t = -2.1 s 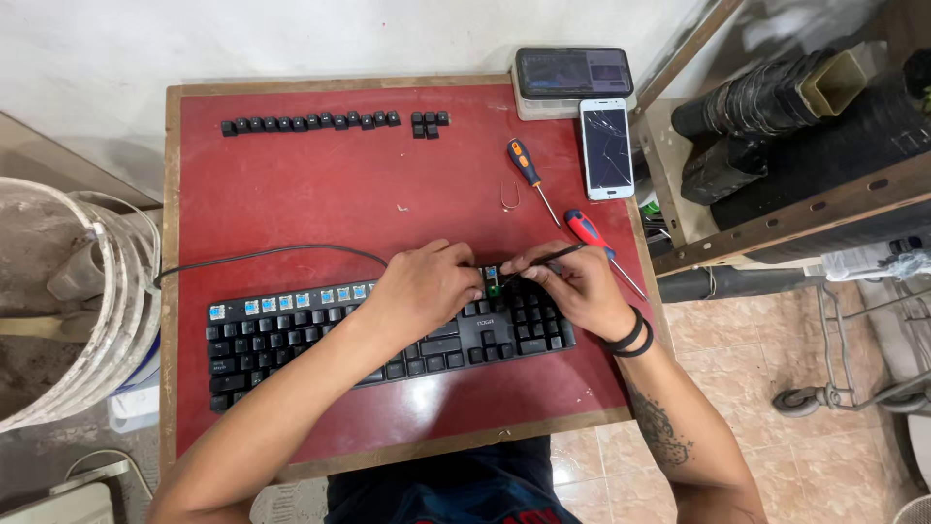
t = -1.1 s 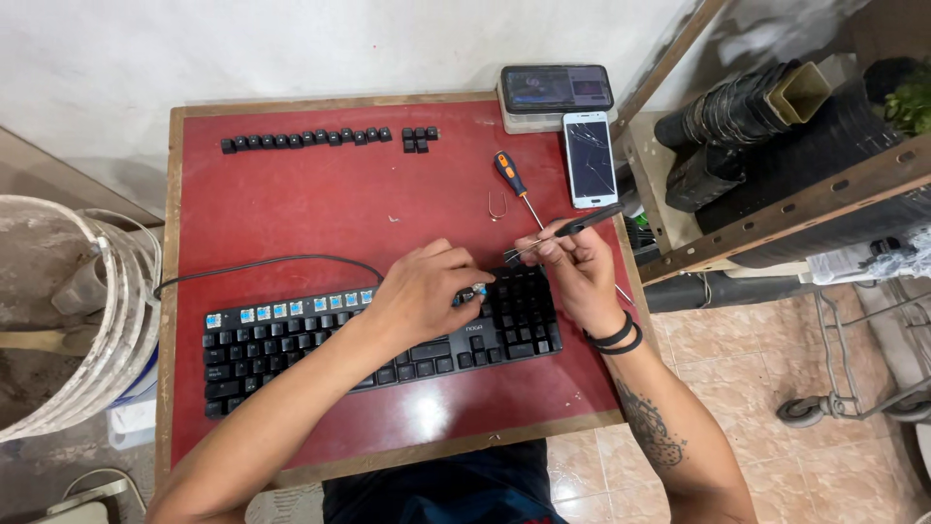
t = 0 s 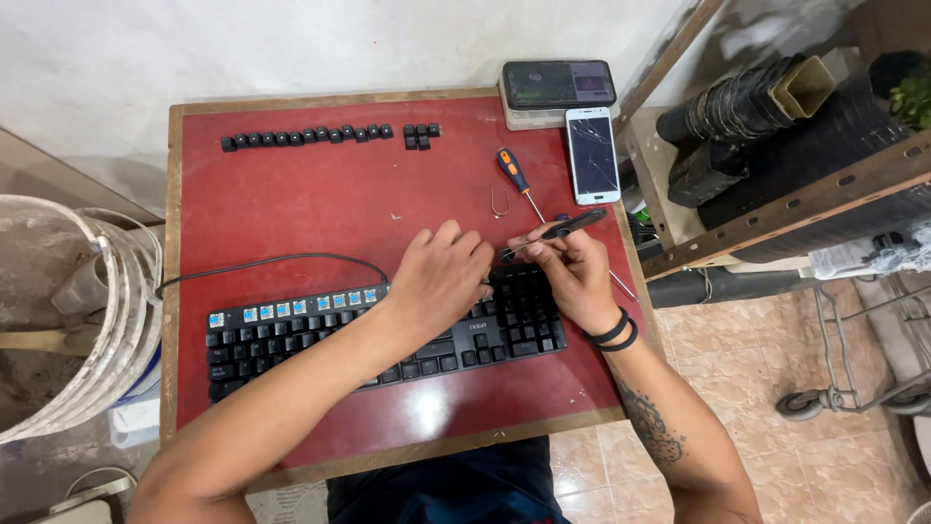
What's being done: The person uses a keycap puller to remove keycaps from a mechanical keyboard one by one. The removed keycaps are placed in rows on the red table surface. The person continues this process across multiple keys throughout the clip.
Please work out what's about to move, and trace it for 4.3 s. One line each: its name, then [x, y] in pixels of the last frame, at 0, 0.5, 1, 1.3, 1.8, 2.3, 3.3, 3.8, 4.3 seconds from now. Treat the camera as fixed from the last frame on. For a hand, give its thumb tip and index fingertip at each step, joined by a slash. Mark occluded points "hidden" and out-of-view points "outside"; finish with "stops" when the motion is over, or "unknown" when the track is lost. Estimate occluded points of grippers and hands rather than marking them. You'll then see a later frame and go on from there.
black-handled wire keycap puller: [556, 233] [524, 254] [536, 240] [548, 232] [553, 235] [556, 235] [480, 297] [477, 309] [506, 277]
black keycap: [506, 255] [495, 264] [500, 262] [450, 220] [444, 161] [440, 144] stops
left hand: [481, 291]/[476, 269] [483, 270]/[481, 255] [490, 269]/[487, 258] [446, 234]/[446, 223] [442, 170]/[437, 165] [436, 156]/[432, 144] [443, 324]/[443, 304] [443, 326]/[447, 289] [456, 324]/[452, 299]
right hand: [529, 244]/[527, 238] [503, 255]/[501, 250] [508, 249]/[513, 250] [523, 241]/[525, 237] [526, 244]/[525, 236] [529, 246]/[528, 238] [465, 311]/[460, 301] [466, 311]/[460, 312] [481, 292]/[480, 282]

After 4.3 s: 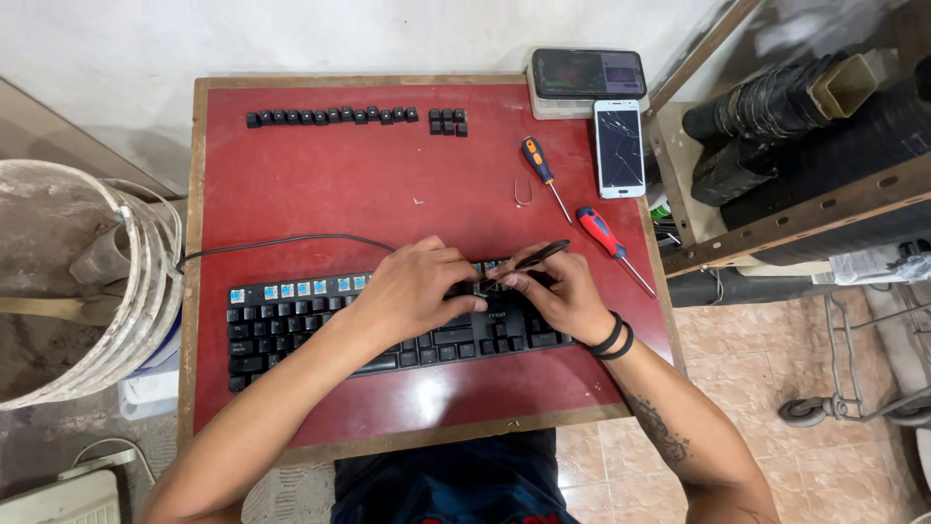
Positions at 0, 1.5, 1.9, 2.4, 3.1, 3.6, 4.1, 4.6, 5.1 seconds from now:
black-handled wire keycap puller: [529, 262] [567, 225] [561, 227] [558, 229] [537, 251] [541, 249] [547, 246] [553, 243] [548, 251]
black keycap: [486, 287] [514, 257] [509, 260] [505, 262] [506, 265] [505, 262] [505, 264] [435, 175] [445, 142]
left hand: [475, 308]/[471, 283] [473, 302]/[475, 292] [475, 305]/[474, 303] [474, 305]/[467, 306] [493, 276]/[492, 253] [495, 274]/[496, 249] [497, 273]/[495, 257] [428, 183]/[426, 173] [439, 149]/[439, 143]
right hand: [504, 277]/[503, 266] [548, 237]/[545, 229] [539, 241]/[537, 232] [535, 244]/[534, 235] [514, 257]/[517, 252] [516, 255]/[521, 248] [520, 252]/[525, 248] [527, 250]/[533, 242] [528, 256]/[527, 252]

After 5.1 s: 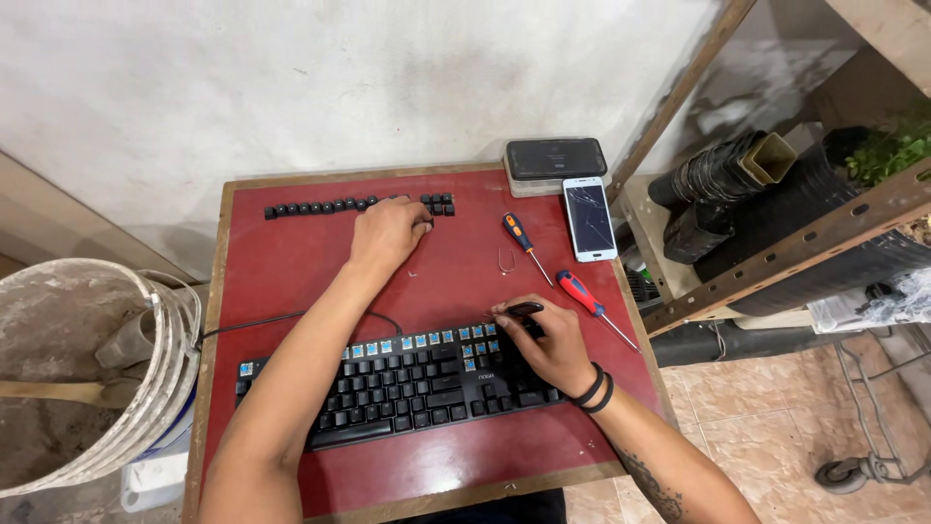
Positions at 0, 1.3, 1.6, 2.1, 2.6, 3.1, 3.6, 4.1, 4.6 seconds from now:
black-handled wire keycap puller: [519, 310] [483, 341] [479, 350] [482, 307] [508, 289] [512, 288] [514, 282] [511, 285] [509, 288]
left hand: [425, 226]/[425, 221] [458, 374]/[452, 361] [452, 374]/[450, 359] [437, 352]/[435, 338] [463, 331]/[456, 318] [459, 340]/[455, 326] [452, 341]/[450, 326] [451, 353]/[447, 347] [448, 355]/[443, 350]
right hand: [501, 316]/[500, 312] [474, 351]/[466, 340] [473, 353]/[463, 349] [467, 320]/[461, 314] [493, 302]/[490, 292] [495, 304]/[491, 296] [501, 293]/[497, 287] [496, 298]/[493, 291] [495, 301]/[491, 293]

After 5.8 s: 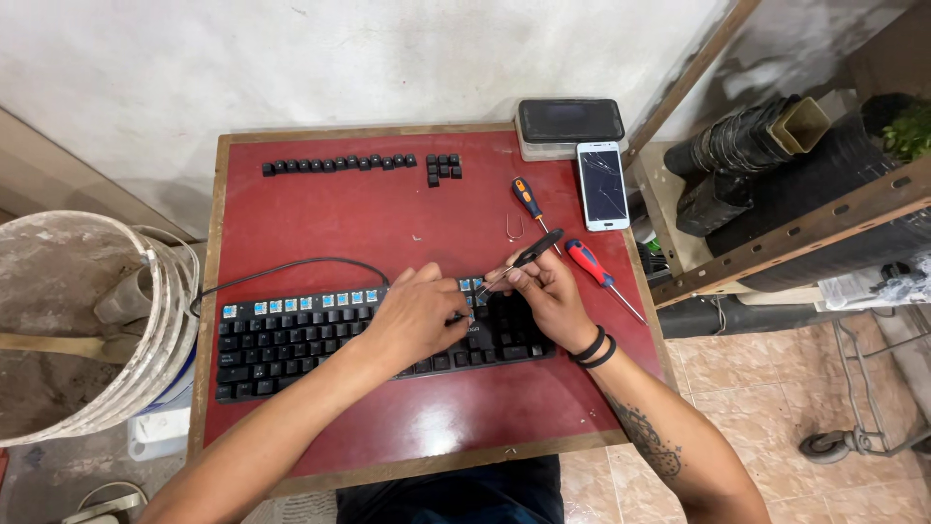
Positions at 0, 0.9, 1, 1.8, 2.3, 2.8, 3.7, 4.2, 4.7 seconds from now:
black-handled wire keycap puller: [525, 258] [525, 267] [528, 267] [551, 248] [548, 254] [545, 257] [502, 291] [496, 303] [521, 281]
black keycap: hidden [490, 282] [494, 283] [476, 264] [449, 219] [450, 185] stops
left hand: [465, 324]/[460, 318] [484, 282]/[474, 283] [487, 287]/[477, 282] [473, 273]/[471, 267] [443, 226]/[442, 223] [446, 192]/[444, 191] [466, 317]/[465, 305] [466, 325]/[466, 307] [469, 327]/[467, 305]
right hand: [512, 272]/[508, 264] [502, 272]/[503, 270] [502, 274]/[502, 274] [529, 255]/[527, 244] [524, 260]/[525, 251] [524, 263]/[524, 254] [490, 307]/[485, 295] [487, 311]/[481, 305] [502, 294]/[498, 288]

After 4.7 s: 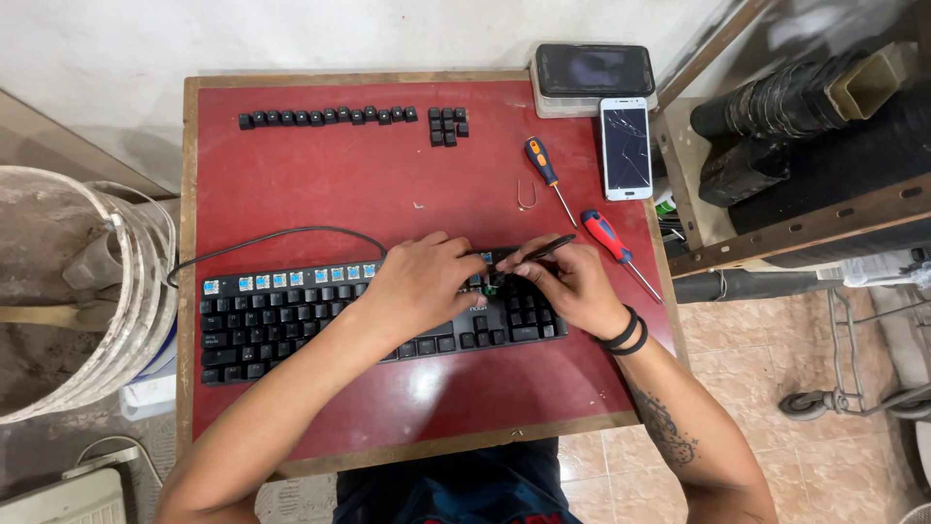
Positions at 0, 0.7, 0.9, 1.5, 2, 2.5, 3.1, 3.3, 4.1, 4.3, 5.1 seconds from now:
black-handled wire keycap puller: [535, 255] [557, 236] [592, 219] [569, 225] [560, 230] [542, 238] [545, 245] [551, 243] [569, 231] stops
black keycap: [495, 277] [502, 263] [529, 247] [510, 253] [503, 253] [497, 259] [508, 253] [507, 250] [468, 217] [451, 186] [465, 137]
left hand: [476, 301]/[473, 277] [491, 276]/[490, 263] [491, 280]/[488, 266] [481, 292]/[478, 290] [489, 289]/[477, 293] [485, 288]/[472, 285] [499, 264]/[493, 247] [501, 261]/[492, 248] [466, 231]/[468, 216] [444, 193]/[443, 189] [463, 147]/[458, 142]
right hand: [514, 268]/[510, 261] [537, 247]/[534, 241] [569, 226]/[569, 222] [546, 237]/[543, 228] [538, 239]/[535, 231] [518, 248]/[518, 238] [520, 248]/[522, 241] [524, 244]/[526, 239] [541, 231]/[544, 229] stops

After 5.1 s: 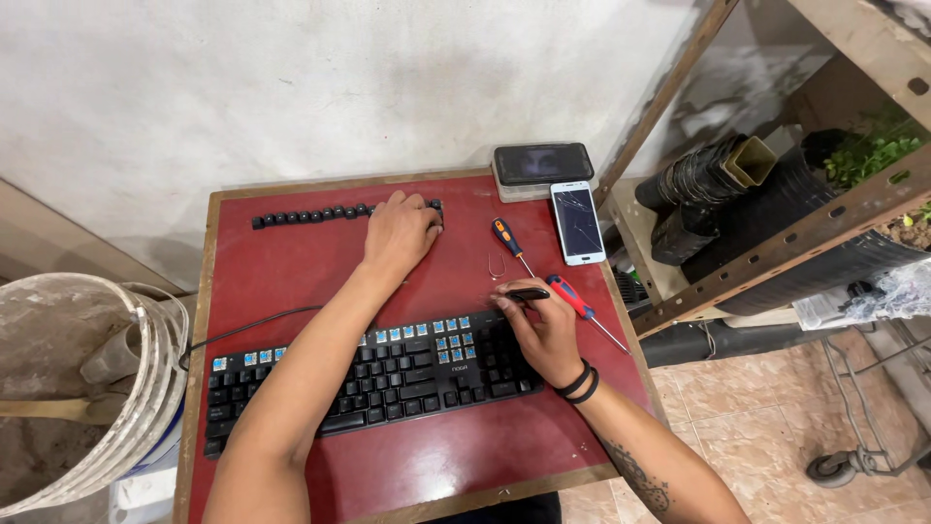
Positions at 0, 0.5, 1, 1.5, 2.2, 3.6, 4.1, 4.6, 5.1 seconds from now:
black-handled wire keycap puller: [522, 295] [541, 274] [491, 304] [477, 322] [495, 310] [499, 299] [509, 290] [523, 282] [523, 282]
black mechanical keyboard: [377, 381] [377, 381] [377, 381] [358, 385] stops
black keycap: hidden hidden hidden hidden [460, 332] [471, 309] [457, 298] [452, 246] [449, 213]
left hand: [437, 231]/[433, 227] [431, 247]/[427, 240] [462, 351]/[461, 342] [454, 361]/[452, 346] [446, 362]/[446, 348] [472, 321]/[462, 309] [453, 310]/[456, 295] [448, 252]/[447, 247] [446, 218]/[442, 210]
right hand: [500, 297]/[499, 293] [525, 285]/[519, 278] [476, 318]/[478, 321] [469, 328]/[467, 328] [472, 323]/[464, 327] [481, 305]/[483, 302] [488, 296]/[486, 290] [501, 291]/[500, 285] [502, 291]/[500, 283]

